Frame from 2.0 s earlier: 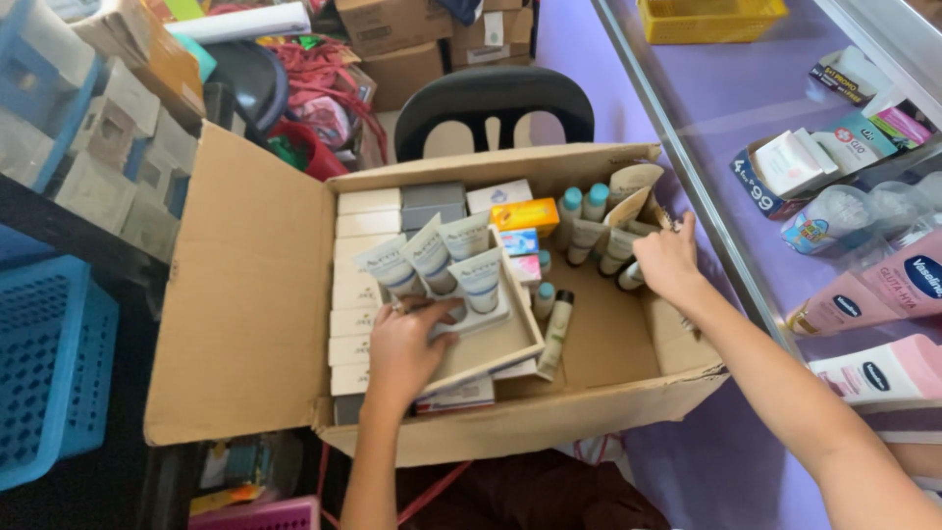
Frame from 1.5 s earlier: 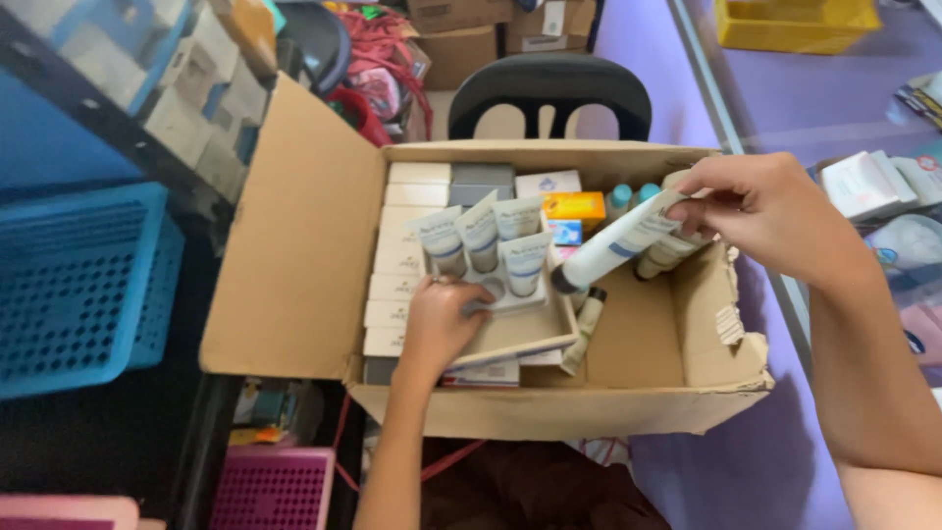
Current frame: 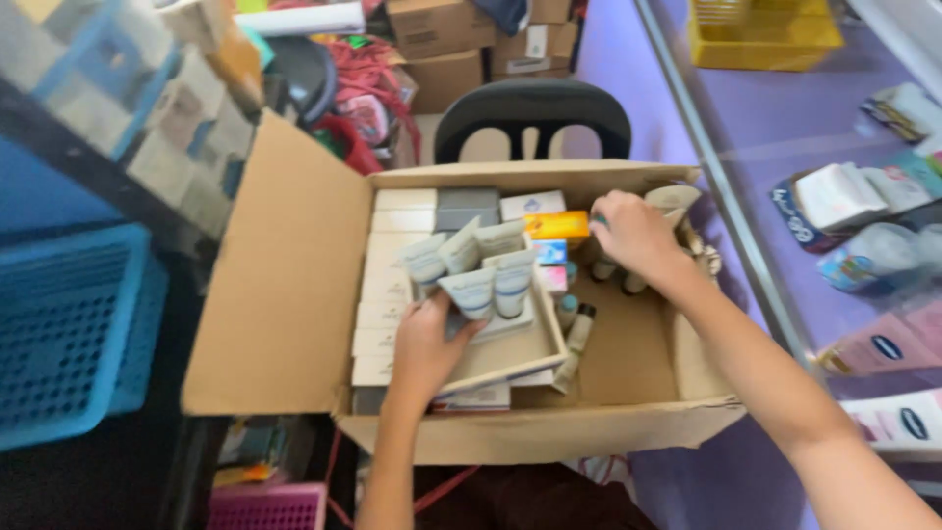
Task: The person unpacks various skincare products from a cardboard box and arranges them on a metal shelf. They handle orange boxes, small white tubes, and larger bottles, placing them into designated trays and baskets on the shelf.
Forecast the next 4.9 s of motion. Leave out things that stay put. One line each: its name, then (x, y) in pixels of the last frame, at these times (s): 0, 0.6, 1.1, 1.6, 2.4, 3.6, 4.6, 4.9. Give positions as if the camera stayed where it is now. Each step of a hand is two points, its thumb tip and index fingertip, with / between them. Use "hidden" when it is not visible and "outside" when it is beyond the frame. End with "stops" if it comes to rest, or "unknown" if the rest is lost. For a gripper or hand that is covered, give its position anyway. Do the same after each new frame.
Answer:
Aveeno tube with blue stripe: (603, 266) (598, 256) (590, 243) (431, 309) (414, 294) stops
Aveeno tube with green stripe: (639, 273) (639, 273) (639, 273) (639, 273) (639, 273) (636, 266) (586, 290) (457, 331)
Aveeno tube with green stripe: (635, 276) (635, 276) (635, 276) (635, 276) (635, 276) hidden (628, 286) (486, 334)
left hand: (483, 324)/(461, 294) (479, 322)/(459, 293) (464, 326)/(446, 310) (466, 345)/(419, 283) (435, 319)/(418, 295) (475, 339)/(479, 325) (444, 336)/(459, 313) (452, 350)/(449, 308)
right hand: (595, 225)/(598, 217) (596, 270)/(591, 264) (630, 228)/(622, 215) (457, 300)/(442, 282) (422, 286)/(400, 267) (648, 270)/(651, 253) (640, 263)/(593, 244) (495, 322)/(459, 309)

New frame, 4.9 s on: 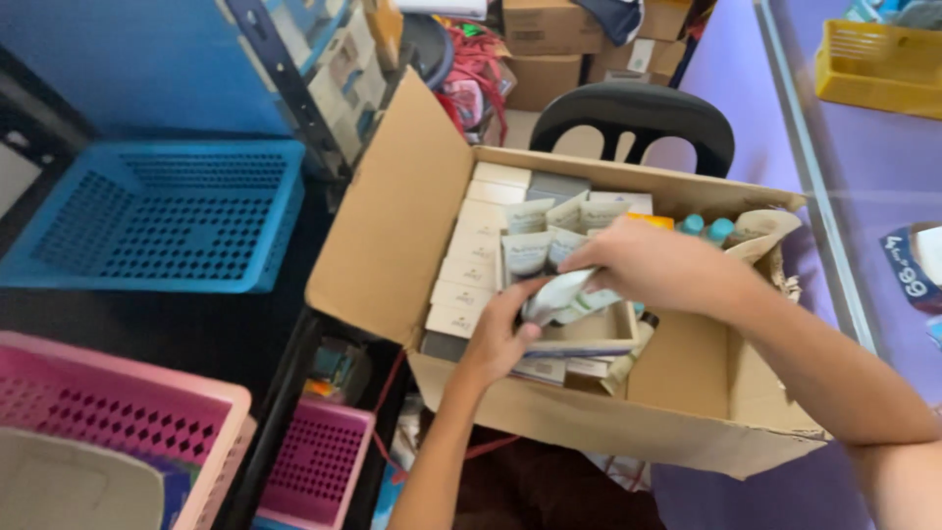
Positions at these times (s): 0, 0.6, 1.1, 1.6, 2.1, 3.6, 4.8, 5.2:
Aveeno display tray with lotion tubes: (574, 317) (556, 312) (557, 311) (560, 296) (560, 292) (550, 301) (553, 304) (560, 293)
Aveeno tube with green stripe: (556, 296) (511, 292) (518, 292) (510, 294) stops
Aveeno tube with green stripe: (589, 302) (552, 298) (556, 294) (560, 294) (557, 298) (551, 307) (558, 308) (566, 297)
Aveeno tube with green stripe: (627, 358) (627, 358) (627, 358) (627, 358) (636, 334) (598, 293) (598, 299) (604, 283)
left hand: (541, 316)/(543, 276) (529, 307)/(522, 279) (536, 310)/(523, 281) (552, 324)/(534, 278) (551, 326)/(534, 283) (535, 330)/(475, 265) stops
right hand: (593, 294)/(558, 276) (567, 302)/(526, 261) (561, 304)/(551, 275) (651, 314)/(653, 305) (632, 356)/(635, 358) (596, 313)/(593, 282) (604, 267)/(607, 242) (603, 260)/(606, 222)

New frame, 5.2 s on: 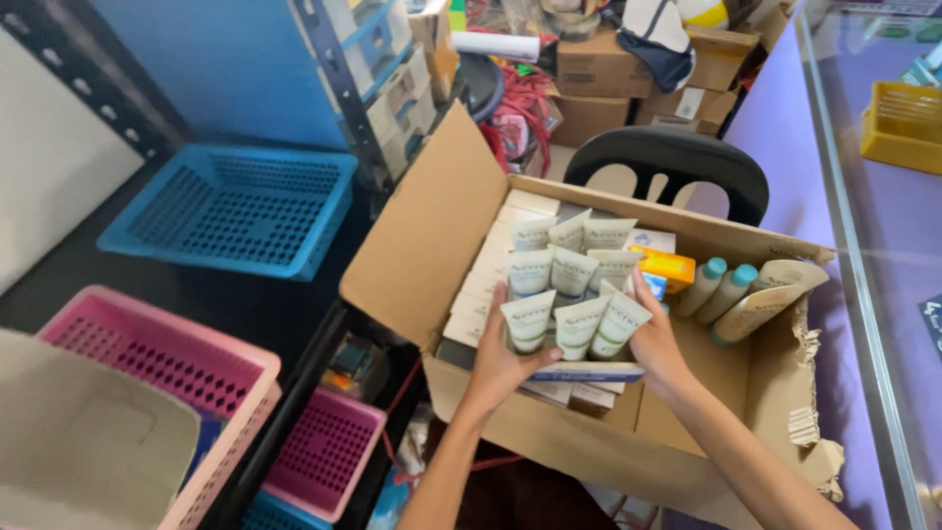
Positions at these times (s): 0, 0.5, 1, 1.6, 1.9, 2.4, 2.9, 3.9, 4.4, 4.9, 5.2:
Aveeno display tray with lotion tubes: (574, 324) (530, 366) (414, 517) outside outside hidden hidden outside outside outside outside
Aveeno tube with blue stripe: (571, 272) (512, 305) (369, 446) outside outside hidden hidden hidden hidden hidden hidden
Aveeno tube with blue stripe: (528, 274) (463, 311) (314, 459) outside outside hidden hidden hidden hidden hidden hidden
Aveeno tube with green stripe: (527, 321) (478, 365) (356, 529) outside outside hidden hidden hidden outside outside outside
Aveeno tube with green stripe: (578, 328) (534, 364) (419, 521) outside outside hidden hidden outside outside outside outside
Aveeno tube with green stripe: (618, 321) (576, 344) (471, 474) outside outside outside hidden outside outside outside outside
left hand: (560, 352)/(504, 285) (528, 417)/(435, 340) outside outside outside unknown
right hand: (622, 300)/(631, 263) (569, 332)/(568, 286) (462, 447)/(444, 414) outside outside outside outside outside outside outside outside

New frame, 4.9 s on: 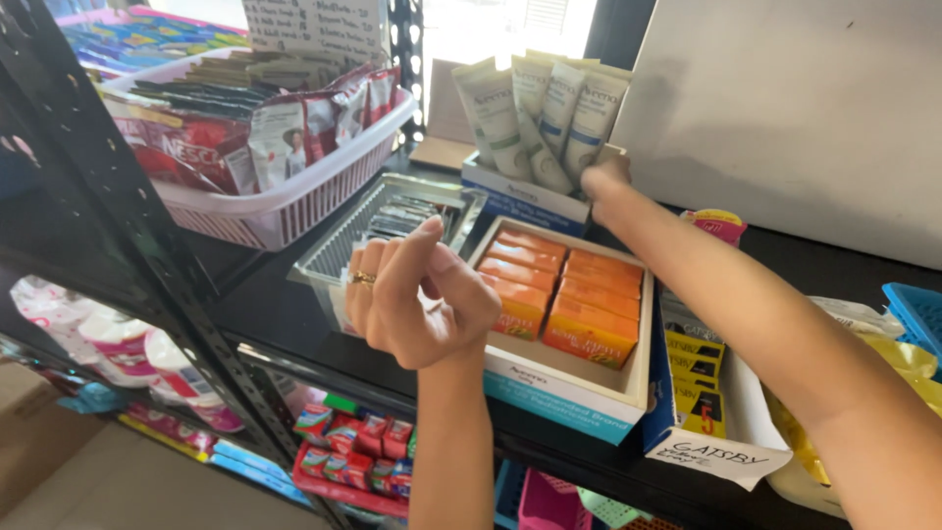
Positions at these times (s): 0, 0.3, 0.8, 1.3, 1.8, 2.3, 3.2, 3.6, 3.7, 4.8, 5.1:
Aveeno display tray with lotion tubes: (537, 187) (539, 188) (521, 169) (488, 162) (480, 179) (472, 184) (479, 177) stops
Aveeno tube with green stripe: (477, 110) (473, 115) (489, 77) (426, 80) (408, 121) (400, 122) (403, 121) (401, 128) (415, 126) (424, 120) (424, 120)
Aveeno tube with green stripe: (500, 124) (500, 131) (509, 96) (457, 99) (444, 130) (435, 136) (448, 133) hidden hidden (450, 129) (450, 129)
Aveeno tube with green stripe: (542, 150) (543, 163) (545, 140) (503, 138) (490, 166) (482, 170) (492, 171) hidden hidden (494, 155) (497, 154)
left hand: (416, 239)/(420, 222) (410, 250)/(409, 231) (420, 241)/(422, 223) (420, 244)/(419, 225) (404, 260)/(402, 241) (247, 256)/(254, 210) (301, 248)/(328, 209) (296, 252)/(321, 209) (297, 251)/(322, 208) (298, 249)/(321, 210) (312, 249)/(334, 211)
right hand: (587, 174)/(596, 161) (591, 179)/(597, 168) (582, 179)/(580, 164) (546, 155)/(580, 108) (522, 181)/(534, 162) (515, 206)/(510, 208) (462, 83)/(452, 80) (391, 108)/(369, 87) (410, 107)/(401, 103) (475, 165)/(474, 147) (470, 169)/(467, 141)

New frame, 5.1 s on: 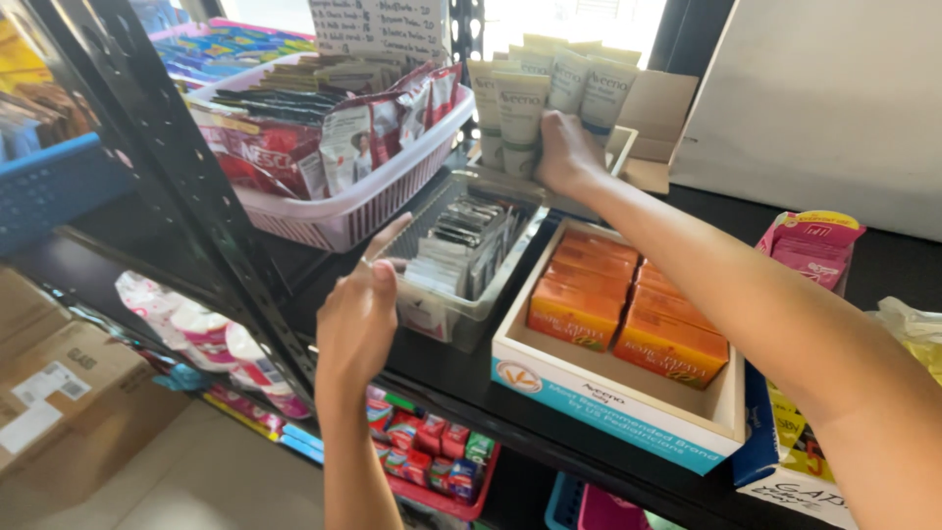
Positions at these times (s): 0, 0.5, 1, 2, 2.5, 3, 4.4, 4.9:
Aveeno tube with green stripe: (487, 113) (487, 113) (487, 113) (487, 113) (516, 135) (493, 119) stops
Aveeno tube with green stripe: (520, 124) (520, 124) (520, 124) (545, 127) (544, 152) (549, 146) (544, 130) (544, 130)
Aveeno tube with green stripe: (564, 147) (563, 126) (597, 139) (596, 151) stops
right hand: (534, 163)/(531, 133) (534, 130)/(558, 111) (587, 125)/(607, 97) (562, 82)/(553, 75) (480, 91)/(511, 69) (522, 70)/(515, 63) (594, 175)/(580, 162) outside/(620, 18)

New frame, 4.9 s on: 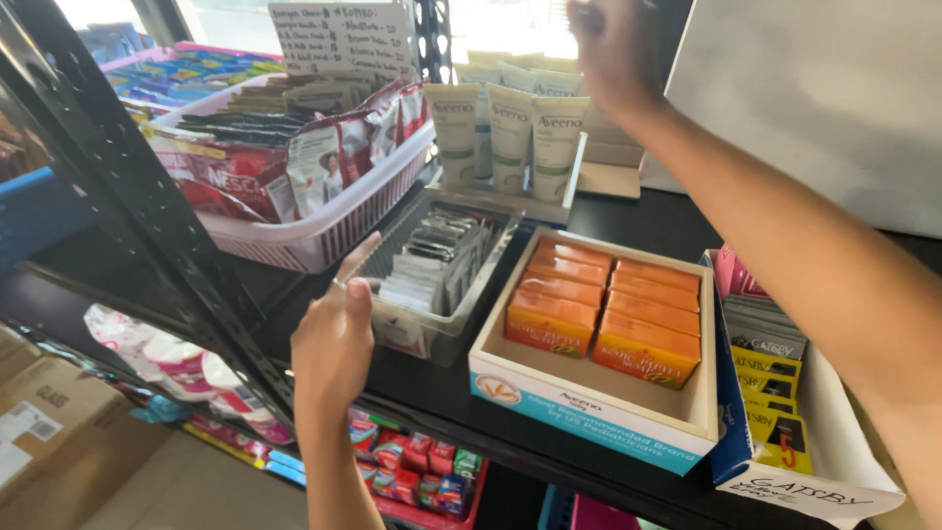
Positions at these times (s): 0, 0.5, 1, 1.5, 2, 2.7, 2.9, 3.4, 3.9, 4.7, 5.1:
left hand: (355, 273)/(370, 234) (356, 270)/(370, 231) (354, 270)/(366, 231) (352, 267)/(365, 228) (352, 268)/(365, 229) (349, 266)/(365, 228) (350, 269)/(364, 227) (350, 266)/(363, 228) (349, 265)/(359, 225) (307, 275)/(343, 225) (266, 310)/(294, 273)
right hand: (567, 8)/(579, 27) (498, 89)/(499, 84) (489, 93)/(494, 87) (571, 153)/(584, 144) (558, 176)/(558, 169) (606, 80)/(594, 102) (539, 178)/(557, 140) (534, 194)/(551, 152) (545, 215)/(560, 170) (717, 239)/(682, 179) outside

